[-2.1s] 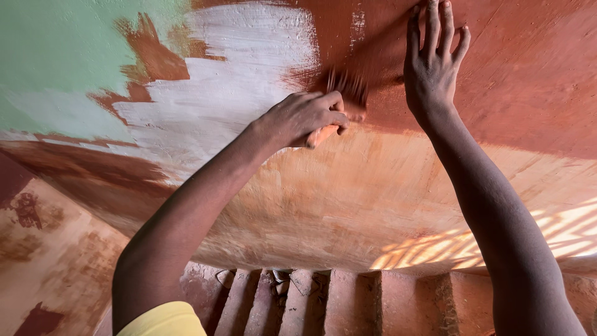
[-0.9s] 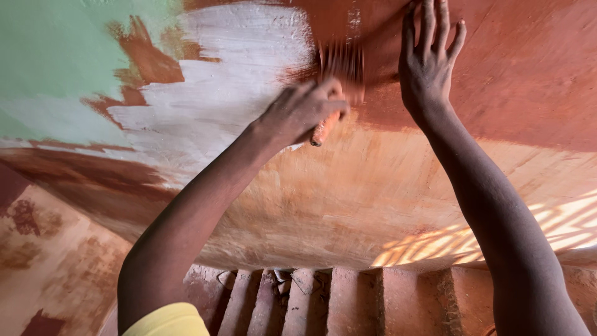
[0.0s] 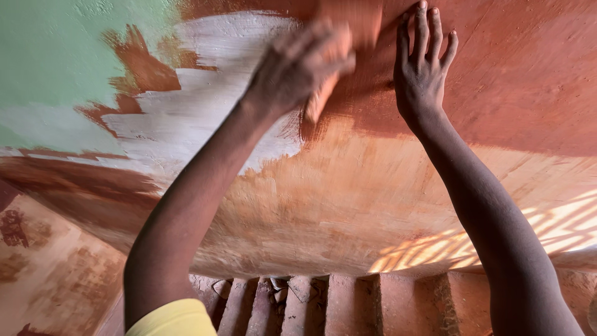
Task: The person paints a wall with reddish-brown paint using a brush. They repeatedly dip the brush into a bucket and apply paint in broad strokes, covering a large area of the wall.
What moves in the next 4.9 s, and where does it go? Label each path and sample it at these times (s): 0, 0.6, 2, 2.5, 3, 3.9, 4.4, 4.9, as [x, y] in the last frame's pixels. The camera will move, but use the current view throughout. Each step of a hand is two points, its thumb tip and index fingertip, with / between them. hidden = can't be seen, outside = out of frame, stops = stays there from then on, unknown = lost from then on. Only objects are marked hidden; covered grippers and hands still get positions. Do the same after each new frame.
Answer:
wide paint-covered brush: [337, 52] [323, 58] [321, 45] [337, 94] [330, 148] [330, 49] [330, 66] [324, 124]
left hand: [334, 63]/[346, 61] [321, 67]/[329, 71] [318, 52]/[332, 49] [324, 89]/[346, 90] [319, 132]/[343, 133] [325, 53]/[337, 53] [325, 79]/[335, 72] [317, 117]/[340, 115]

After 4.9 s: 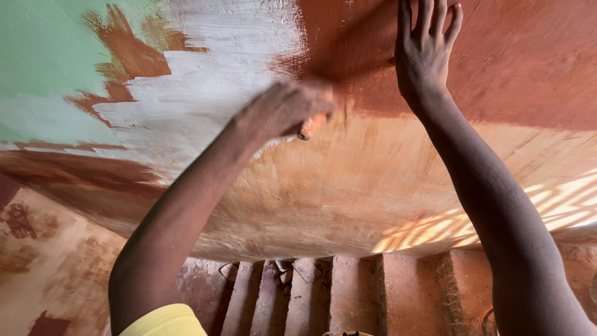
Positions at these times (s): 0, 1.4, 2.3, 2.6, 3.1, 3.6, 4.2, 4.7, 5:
wide paint-covered brush: [320, 108] [319, 23] [327, 85] [320, 32] [322, 108] [323, 100] [323, 101] [333, 65] [328, 88]
left hand: [313, 100]/[337, 97] [316, 37]/[325, 29] [323, 91]/[337, 90] [312, 40]/[328, 41] [316, 93]/[342, 94] [314, 104]/[337, 103] [319, 105]/[337, 106] [324, 79]/[344, 74] [316, 90]/[339, 87]
right hand: [423, 52]/[413, 3] [422, 45]/[410, 0] [427, 49]/[412, 3] [426, 45]/[410, 1] [419, 43]/[413, 0] [428, 51]/[412, 9] [428, 51]/[414, 7] [409, 53]/[416, 4] [426, 48]/[418, 6]

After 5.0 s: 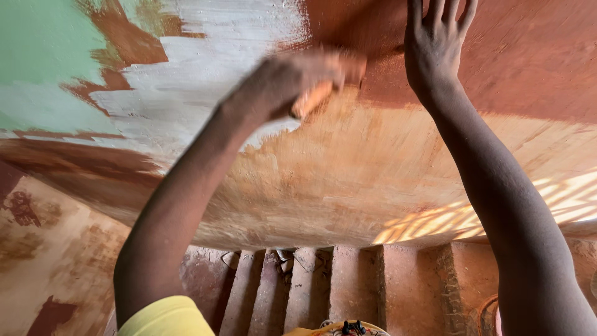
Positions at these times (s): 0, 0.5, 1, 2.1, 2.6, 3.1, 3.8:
wide paint-covered brush: [331, 79] [320, 126] [329, 83] [414, 163] [573, 185] [586, 154] [567, 148]
left hand: [319, 82]/[343, 78] [313, 119]/[337, 119] [315, 88]/[340, 90] [413, 190]/[426, 175] [457, 129]/[473, 89] [526, 90]/[561, 39] [532, 71]/[567, 25]
right hand: [432, 38]/outside [438, 37]/outside [420, 34]/outside [408, 188]/[415, 173] [573, 211]/[560, 186] [584, 176]/[593, 160] [574, 171]/[568, 166]

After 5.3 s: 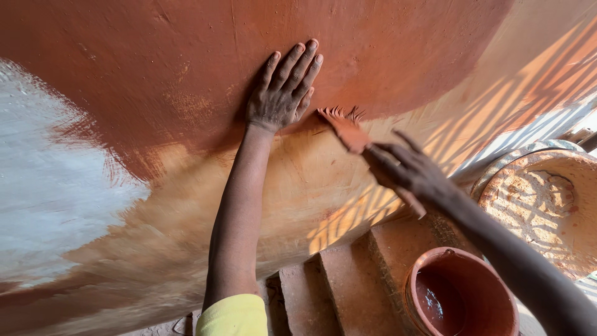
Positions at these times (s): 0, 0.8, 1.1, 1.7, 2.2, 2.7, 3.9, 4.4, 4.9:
wide paint-covered brush: [367, 151] [412, 85] [442, 59] [511, 3] [479, 0] [358, 153] [401, 67] outside [409, 59]
right hand: [383, 167]/[372, 148] [414, 112]/[412, 91] [433, 85]/[439, 86] [482, 40]/[494, 20] [464, 57]/[476, 22] [374, 161]/[359, 142] [407, 102]/[400, 86] outside [405, 90]/[398, 65]

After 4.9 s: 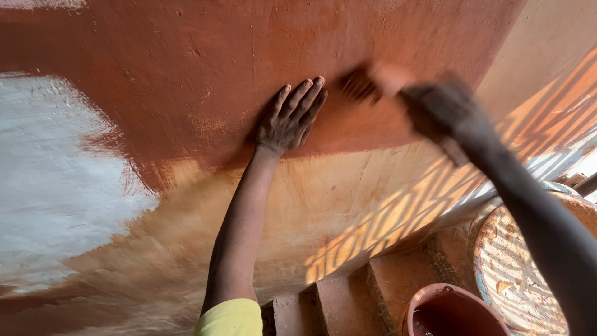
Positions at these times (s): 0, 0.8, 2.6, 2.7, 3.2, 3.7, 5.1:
wide paint-covered brush: [407, 97] [492, 39] [392, 101] [413, 75] [358, 166] [364, 149] [458, 62]
left hand: [313, 115]/[323, 90] [315, 115]/[326, 90] [318, 113]/[327, 90] [318, 114]/[327, 90] [315, 113]/[325, 89] [315, 113]/[326, 90] [281, 117]/[263, 56]
right hand: [403, 123]/[397, 102] [470, 73]/[475, 52] [396, 132]/[387, 114] [412, 111]/[408, 91] [373, 175]/[358, 154] [378, 175]/[369, 150] [442, 76]/[449, 58]

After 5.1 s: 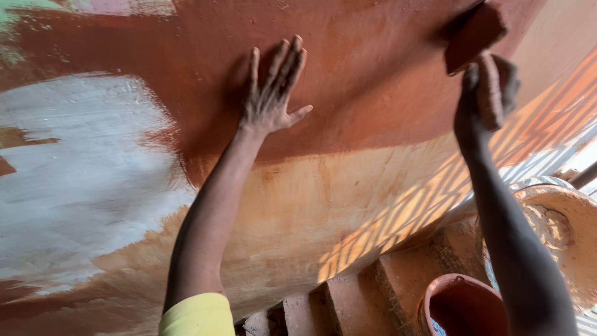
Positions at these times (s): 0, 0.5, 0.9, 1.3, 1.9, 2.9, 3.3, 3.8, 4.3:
wide paint-covered brush: [483, 58] [408, 70] [335, 122] [450, 69] [469, 77] [416, 143] [382, 175] [411, 173] [418, 165]
left hand: [311, 112]/[301, 54] [275, 121]/[249, 60] [293, 133]/[266, 64] [287, 137]/[269, 73] [304, 145]/[308, 82] [319, 158]/[336, 104] [322, 159]/[335, 102] [335, 159]/[345, 108] [339, 154]/[354, 115]
right hand: [467, 70]/[475, 54] [407, 87]/[408, 69] [343, 138]/[342, 123] [430, 89]/[434, 75] [438, 119]/[455, 104] [409, 159]/[418, 145] [388, 185]/[396, 170] [416, 185]/[422, 171] [442, 169]/[428, 160]

